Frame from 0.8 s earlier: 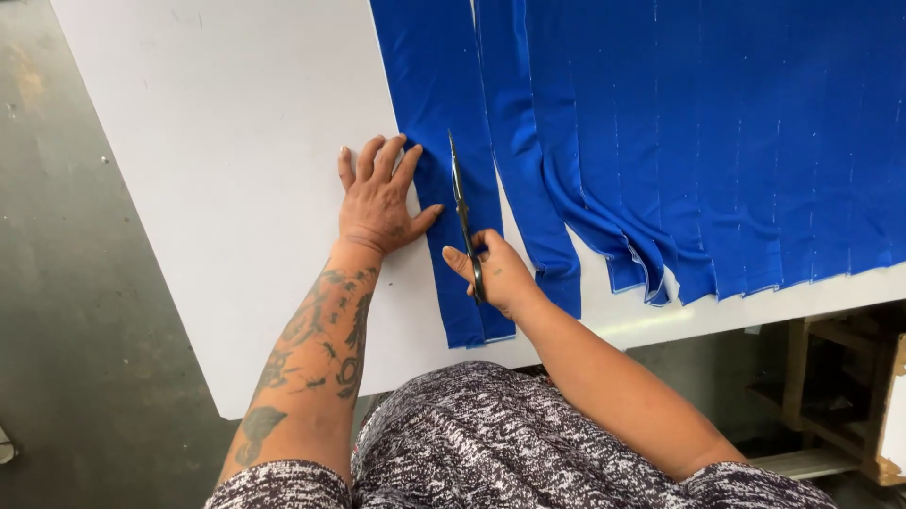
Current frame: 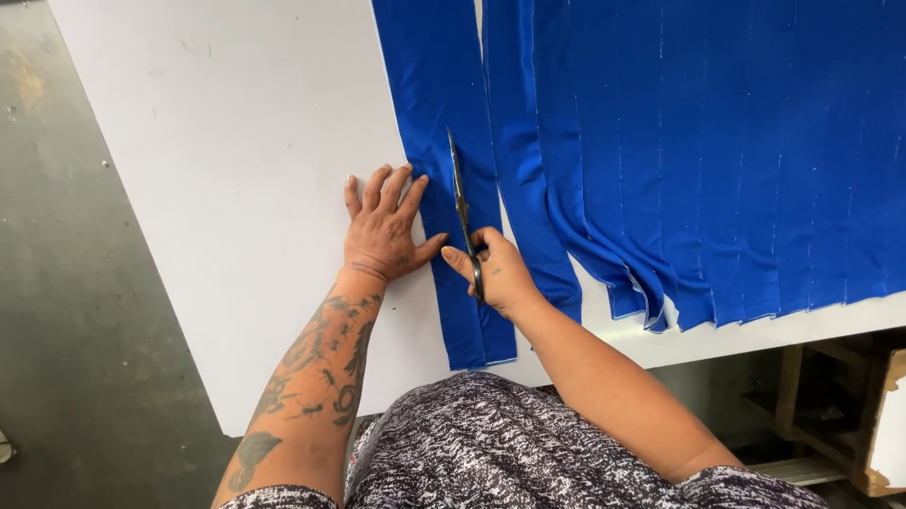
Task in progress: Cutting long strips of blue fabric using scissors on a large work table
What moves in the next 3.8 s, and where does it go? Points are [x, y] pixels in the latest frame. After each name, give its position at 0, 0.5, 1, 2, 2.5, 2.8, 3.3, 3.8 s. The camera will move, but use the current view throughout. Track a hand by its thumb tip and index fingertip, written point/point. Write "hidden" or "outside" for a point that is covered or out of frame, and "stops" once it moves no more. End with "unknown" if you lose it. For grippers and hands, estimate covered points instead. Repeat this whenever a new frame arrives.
black-handled fabric scissors: [463, 212] [457, 178] [450, 146] [441, 104] [433, 81] [428, 45] [422, 9] outside
right hand: [443, 248]/[465, 248] [432, 213]/[458, 218] [428, 179]/[451, 188] [417, 131]/[442, 152] [407, 106]/[434, 129] [400, 68]/[430, 102] [391, 26]/[422, 68] outside/[418, 41]

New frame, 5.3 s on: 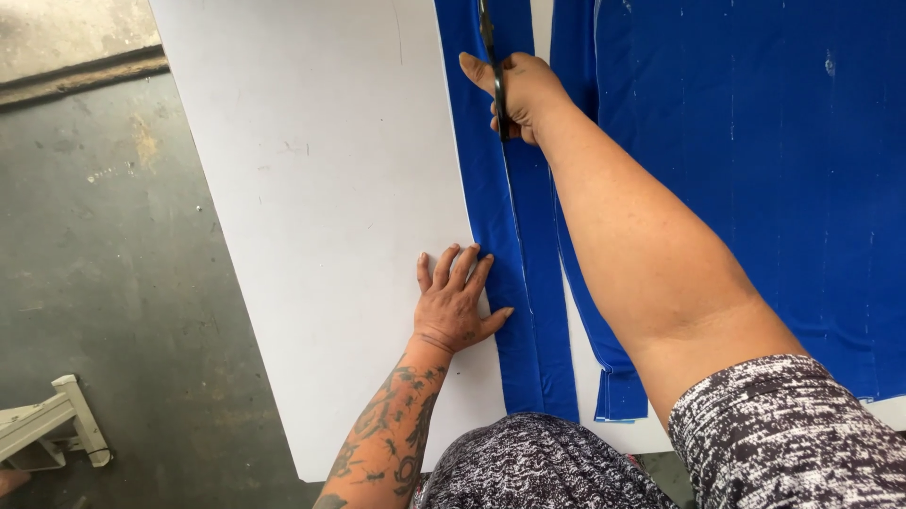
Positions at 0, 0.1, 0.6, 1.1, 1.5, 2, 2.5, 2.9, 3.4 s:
black-handled fabric scissors: [490, 40] [490, 42] [492, 33] [726, 127] [630, 267] [691, 456] [619, 494] [608, 419] [593, 507]
long blue fabric strip: [488, 205] [488, 205] [488, 205] [488, 205] [488, 205] [488, 205] [488, 205] [504, 274] [503, 333]
bunch of blue fabric strips: [651, 156] [651, 156] [651, 156] [693, 245] [705, 257] [704, 365] [731, 495] stops
left hand: [510, 310]/[490, 258] [510, 310]/[490, 257] [511, 312]/[490, 257] [491, 295]/[484, 251] [487, 287]/[484, 246] [473, 341]/[472, 317] [509, 409]/[509, 396] [508, 415]/[502, 408] outside/[522, 501]
right hand: [457, 52]/[487, 80] [457, 54]/[491, 82] [463, 50]/[491, 76] [613, 154]/[622, 160] [602, 346]/[606, 337] [680, 482]/[678, 483] outside/[615, 506] [579, 447]/[618, 438] outside

